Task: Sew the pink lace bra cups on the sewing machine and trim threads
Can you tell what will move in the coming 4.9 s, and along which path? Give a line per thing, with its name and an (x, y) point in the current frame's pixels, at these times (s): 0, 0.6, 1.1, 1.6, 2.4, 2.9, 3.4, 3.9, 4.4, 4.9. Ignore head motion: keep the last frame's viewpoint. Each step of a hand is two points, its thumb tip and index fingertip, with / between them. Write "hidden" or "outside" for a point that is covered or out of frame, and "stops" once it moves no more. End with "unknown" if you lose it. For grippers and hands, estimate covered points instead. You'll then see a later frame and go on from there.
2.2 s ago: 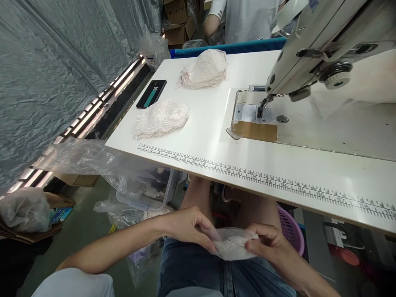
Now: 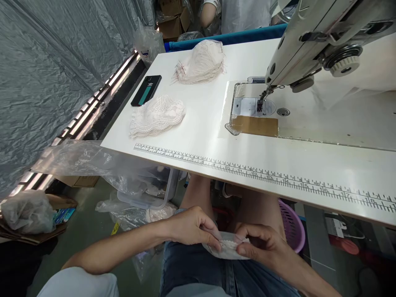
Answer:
pink lace bra cup with mesh lining: (228, 246) (233, 246) (229, 244) (232, 245) (242, 252) (240, 253) (243, 251) (243, 253) (239, 253) (235, 252)
left hand: (227, 252)/(224, 246) (224, 256)/(225, 248) (222, 260)/(226, 245) (230, 254)/(226, 245) (243, 261)/(233, 256) (246, 262)/(237, 256) (241, 259)/(233, 255) (241, 261)/(233, 259) (240, 265)/(236, 258) (233, 260)/(233, 254)
right hand: (234, 245)/(237, 252) (238, 242)/(238, 248) (234, 247)/(236, 251) (236, 246)/(240, 252) (247, 257)/(253, 265) (247, 254)/(251, 265) (240, 259)/(239, 246) (241, 266)/(239, 255) (244, 254)/(244, 260) (241, 250)/(245, 255)

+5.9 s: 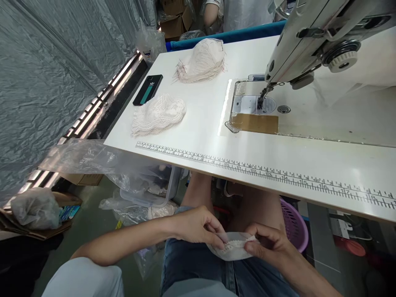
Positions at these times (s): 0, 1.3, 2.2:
left hand: (231, 254)/(232, 247) (236, 257)/(234, 245) (241, 252)/(230, 248)

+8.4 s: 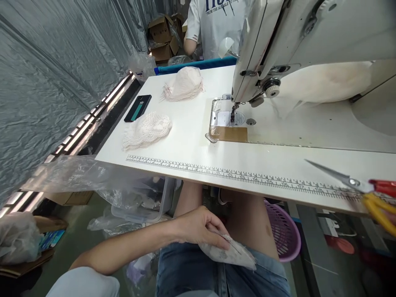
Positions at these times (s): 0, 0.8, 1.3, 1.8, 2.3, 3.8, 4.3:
pink lace bra cup with mesh lining: (230, 251) (224, 251) (221, 248) (219, 253) (219, 252) (217, 251) (224, 250)
left hand: (234, 252)/(232, 243) (229, 256)/(222, 229) (223, 256)/(224, 230) (221, 253)/(221, 252) (214, 251)/(217, 250) (206, 259)/(216, 250) (220, 260)/(218, 256)

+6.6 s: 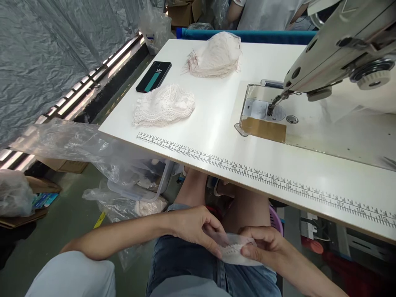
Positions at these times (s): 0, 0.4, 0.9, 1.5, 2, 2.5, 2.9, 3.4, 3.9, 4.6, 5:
pink lace bra cup with mesh lining: (235, 250) (226, 243) (216, 241) (222, 242) (223, 243) (228, 241) (228, 243) (224, 241) (225, 248) (227, 253) (224, 252)
left hand: (226, 269)/(230, 248) (221, 261)/(225, 246) (208, 250)/(212, 243) (214, 260)/(219, 246) (215, 250)/(215, 245) (223, 252)/(221, 247) (222, 250)/(218, 246) (225, 252)/(217, 248) (219, 253)/(223, 250) (222, 263)/(225, 254) (222, 256)/(225, 252)
right hand: (238, 249)/(240, 257) (227, 242)/(233, 251) (219, 246)/(227, 251) (223, 247)/(229, 253) (226, 245)/(230, 250) (224, 245)/(232, 255) (220, 246)/(230, 252) (221, 240)/(233, 255) (236, 248)/(239, 252) (240, 258)/(242, 258) (241, 252)/(243, 254)

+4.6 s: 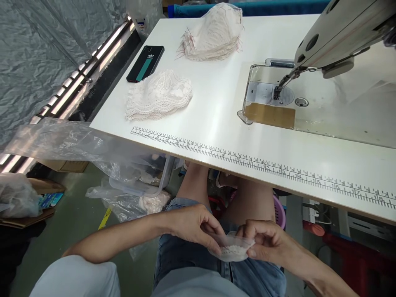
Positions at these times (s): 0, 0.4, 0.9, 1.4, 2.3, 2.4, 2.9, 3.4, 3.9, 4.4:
pink lace bra cup with mesh lining: (233, 248) (230, 246) (233, 244) (235, 242) (232, 242) (232, 243) (238, 242) (243, 242) (247, 248) (241, 243)
left hand: (228, 260)/(231, 248) (228, 253)/(231, 246) (225, 253)/(228, 244) (223, 241)/(224, 242) (218, 239)/(221, 241) (219, 243)/(223, 242) (241, 252)/(233, 246) (243, 259)/(235, 248) (242, 252)/(236, 247) (236, 249)/(230, 244)
right hand: (247, 252)/(249, 252) (248, 246)/(250, 248) (249, 241)/(249, 243) (254, 238)/(259, 244) (254, 241)/(257, 244) (254, 242)/(255, 245) (248, 239)/(249, 243) (245, 238)/(247, 243) (245, 242)/(251, 248) (247, 250)/(247, 240)

